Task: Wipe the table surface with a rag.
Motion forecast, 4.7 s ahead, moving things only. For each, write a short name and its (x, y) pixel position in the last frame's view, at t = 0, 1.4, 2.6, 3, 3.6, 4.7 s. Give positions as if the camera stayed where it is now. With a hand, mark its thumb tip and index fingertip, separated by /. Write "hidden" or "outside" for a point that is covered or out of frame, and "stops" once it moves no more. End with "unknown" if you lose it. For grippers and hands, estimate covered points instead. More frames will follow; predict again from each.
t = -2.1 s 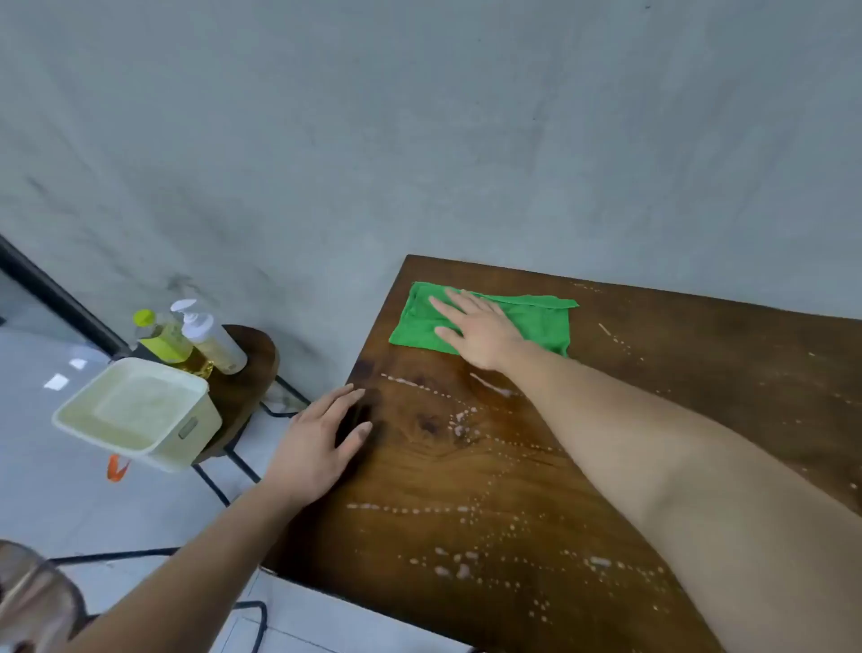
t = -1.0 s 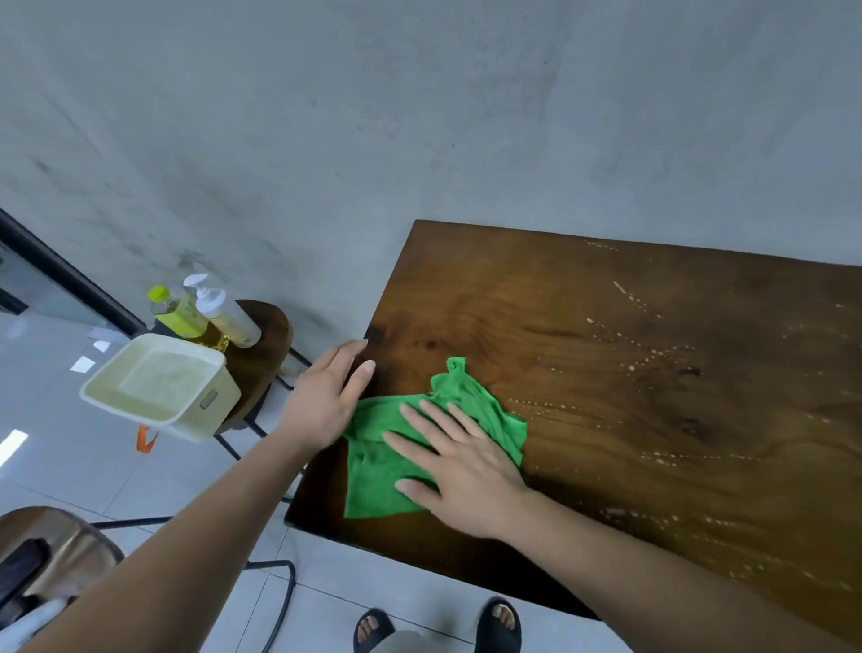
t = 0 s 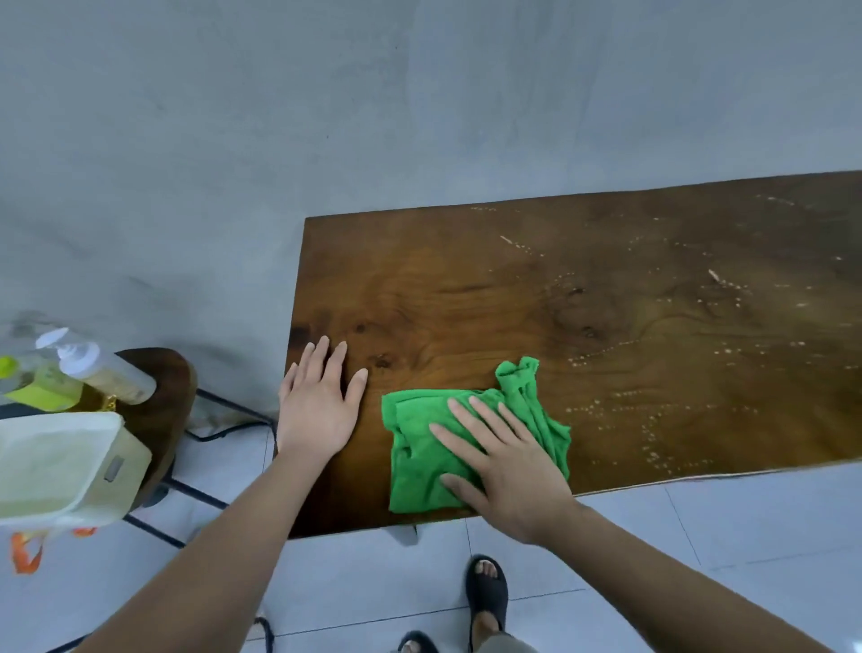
green rag: (474, 442) (589, 442) (598, 366) (585, 297) (689, 241) (570, 229)
left hand: (360, 367)/(340, 343) (409, 381)/(391, 345) (484, 315)/(462, 293) stops
right hand: (447, 473)/(438, 422) (542, 456)/(548, 408) (544, 382)/(530, 339) (561, 294)/(542, 273) (650, 221)/(664, 208) (541, 222)/(535, 204)

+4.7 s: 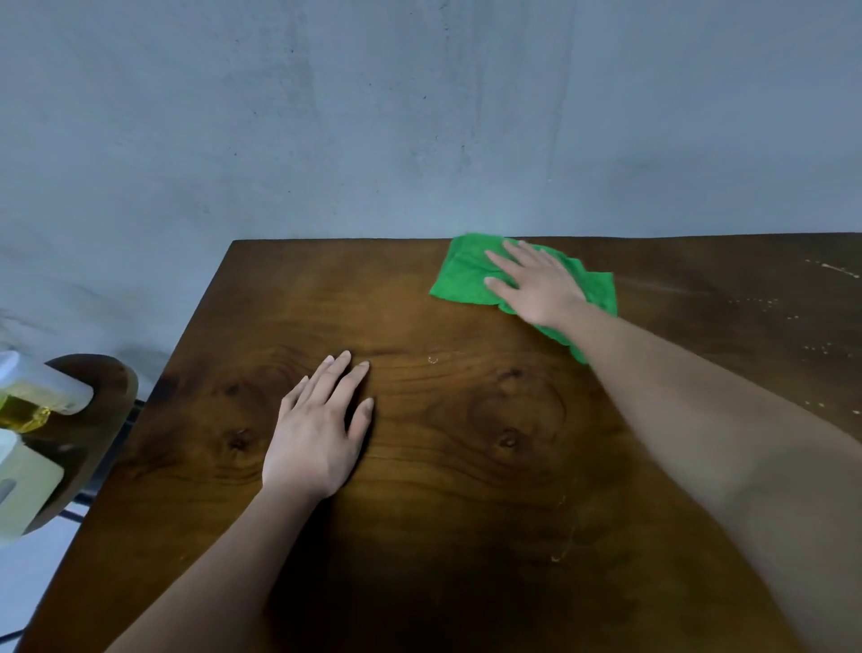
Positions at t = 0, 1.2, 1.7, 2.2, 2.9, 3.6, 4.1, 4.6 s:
green rag: (525, 285) (576, 518) (542, 561) (664, 603) (754, 597) outside outside outside
left hand: (369, 393)/(361, 357) (369, 397)/(362, 361) (369, 402)/(362, 364) (371, 401)/(362, 364) (552, 446)/(532, 391) (705, 454)/(651, 405) stops
right hand: (484, 276)/(489, 248) (532, 528)/(528, 459) (454, 523)/(494, 468) (615, 601)/(632, 527) (701, 580)/(719, 509) outside outside (792, 446)/(791, 391)

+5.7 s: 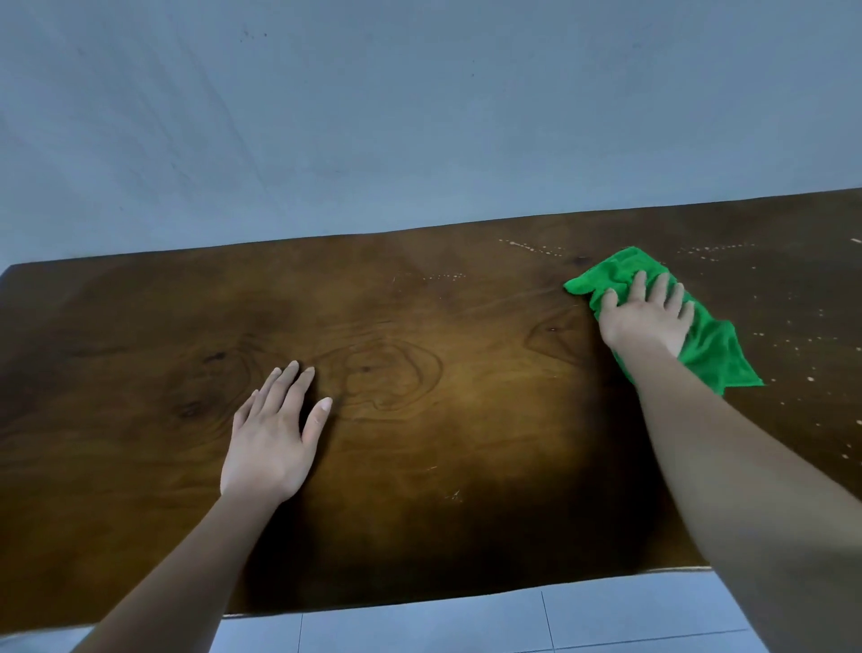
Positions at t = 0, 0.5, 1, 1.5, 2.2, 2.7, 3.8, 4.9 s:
green rag: (663, 320) (418, 333) (504, 277) (594, 269) (396, 330) (539, 253) (438, 536) (717, 429)
left hand: (324, 395)/(307, 364) (325, 393)/(308, 362) (325, 393)/(308, 363) (327, 393)/(310, 361) (325, 391)/(309, 364) (327, 393)/(310, 361) (320, 394)/(309, 366) (560, 403)/(528, 367)
right hand: (610, 292)/(642, 276) (349, 331)/(368, 296) (469, 270)/(477, 247) (540, 246)/(569, 232) (358, 346)/(353, 313) (494, 238)/(521, 221) (384, 571)/(372, 506) (687, 424)/(674, 375)

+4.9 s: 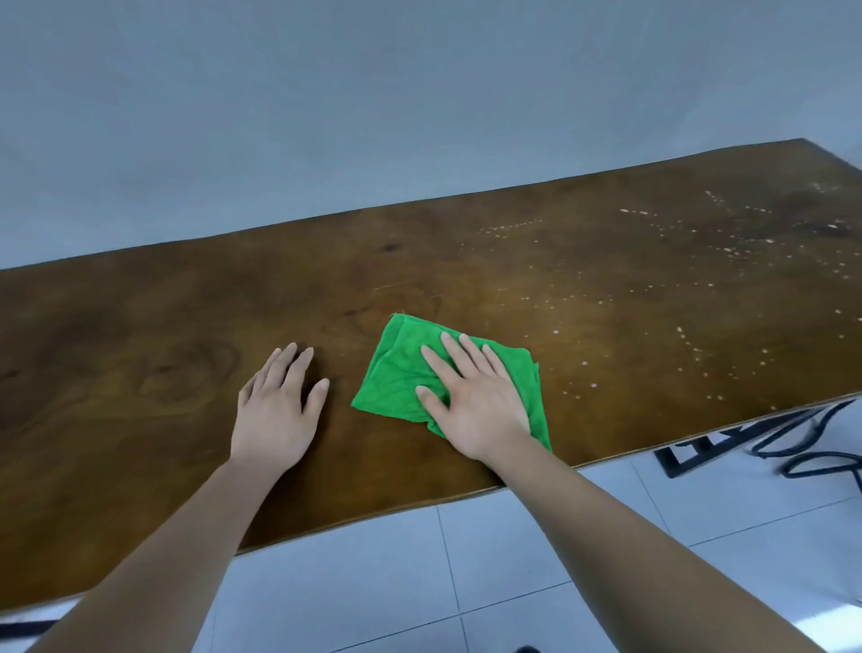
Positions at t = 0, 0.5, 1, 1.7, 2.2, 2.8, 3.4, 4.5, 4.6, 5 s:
green rag: (455, 382) (686, 344) (641, 371) (485, 352) (610, 270) (447, 325) (564, 224) (455, 227) (483, 221) (552, 235)
left hand: (325, 377)/(308, 348) (401, 356)/(377, 331) (400, 357)/(377, 332) (390, 356)/(376, 333) (398, 351)/(376, 330) stops
right hand: (421, 381)/(428, 341) (653, 328)/(658, 297) (570, 346)/(592, 313) (455, 348)/(439, 322) (589, 252)/(600, 234) (389, 328)/(371, 305) (525, 212)/(522, 196) (420, 219)/(416, 205) (447, 211)/(443, 197) (509, 226)/(508, 209)

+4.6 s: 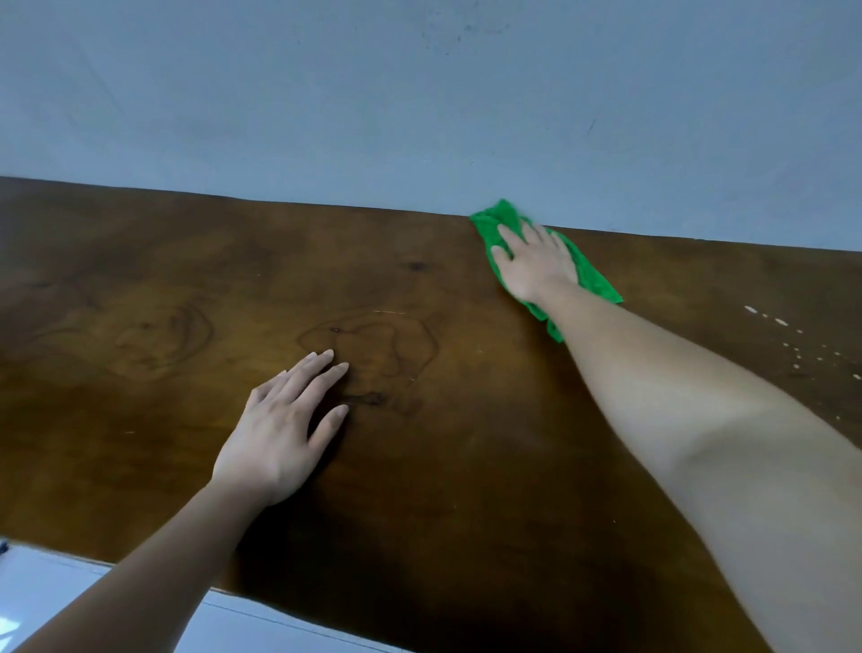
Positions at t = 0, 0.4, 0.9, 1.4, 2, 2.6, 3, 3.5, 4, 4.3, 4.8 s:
green rag: (541, 267) (621, 314) (473, 491) (571, 570) (771, 612) outside outside outside (811, 490) outside outside
left hand: (343, 400)/(344, 359) (345, 400)/(343, 360) (342, 404)/(340, 362) (340, 406)/(339, 364) (447, 445)/(440, 393) (702, 488)/(660, 430) (718, 494)/(660, 432) (716, 490)/(659, 430) (712, 488)/(662, 432) (710, 486)/(662, 426) (710, 483)/(662, 424)
right hand: (496, 243)/(504, 223) (564, 286)/(576, 262) (383, 482)/(395, 427) (498, 550)/(508, 485) (686, 561)/(707, 496) outside outside outside (761, 503)/(716, 439) outside outside

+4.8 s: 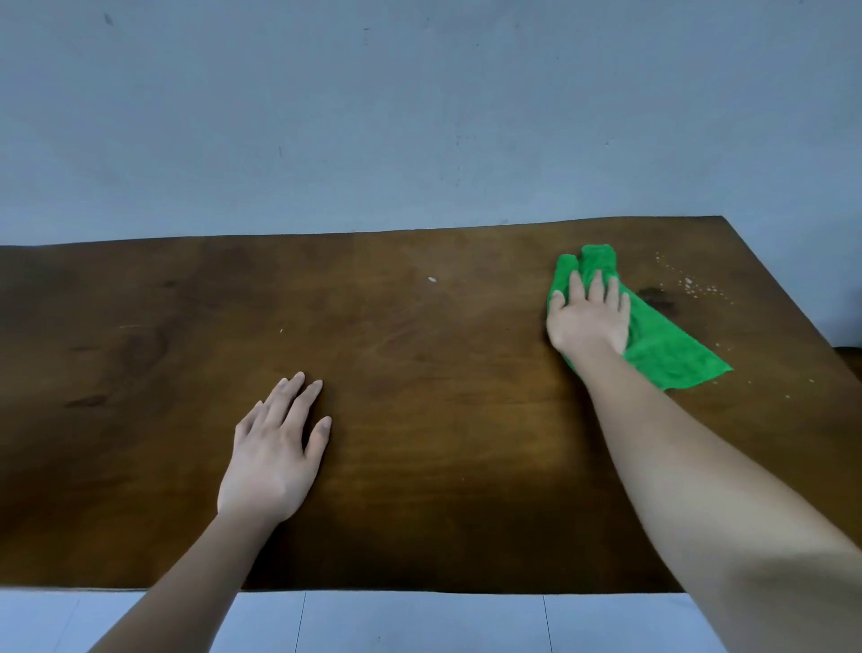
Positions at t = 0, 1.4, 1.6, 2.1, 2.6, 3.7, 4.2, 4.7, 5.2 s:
green rag: (626, 323) (580, 267) (487, 266) (386, 328) (606, 282) (459, 494) (735, 471) (846, 381) (766, 494)
left hand: (326, 412)/(315, 376) (326, 407)/(317, 374) (325, 408)/(316, 375) (326, 408)/(318, 375) (327, 408)/(315, 375) (355, 428)/(347, 391) (537, 427)/(509, 391) (563, 422)/(530, 387) (564, 420)/(534, 385)
right hand: (560, 290)/(579, 271) (525, 244)/(542, 228) (429, 251)/(443, 232) (341, 346)/(327, 323) (563, 265)/(582, 248) (401, 505)/(400, 452) (683, 464)/(656, 412) (832, 376)/(817, 342) (715, 512)/(675, 456)

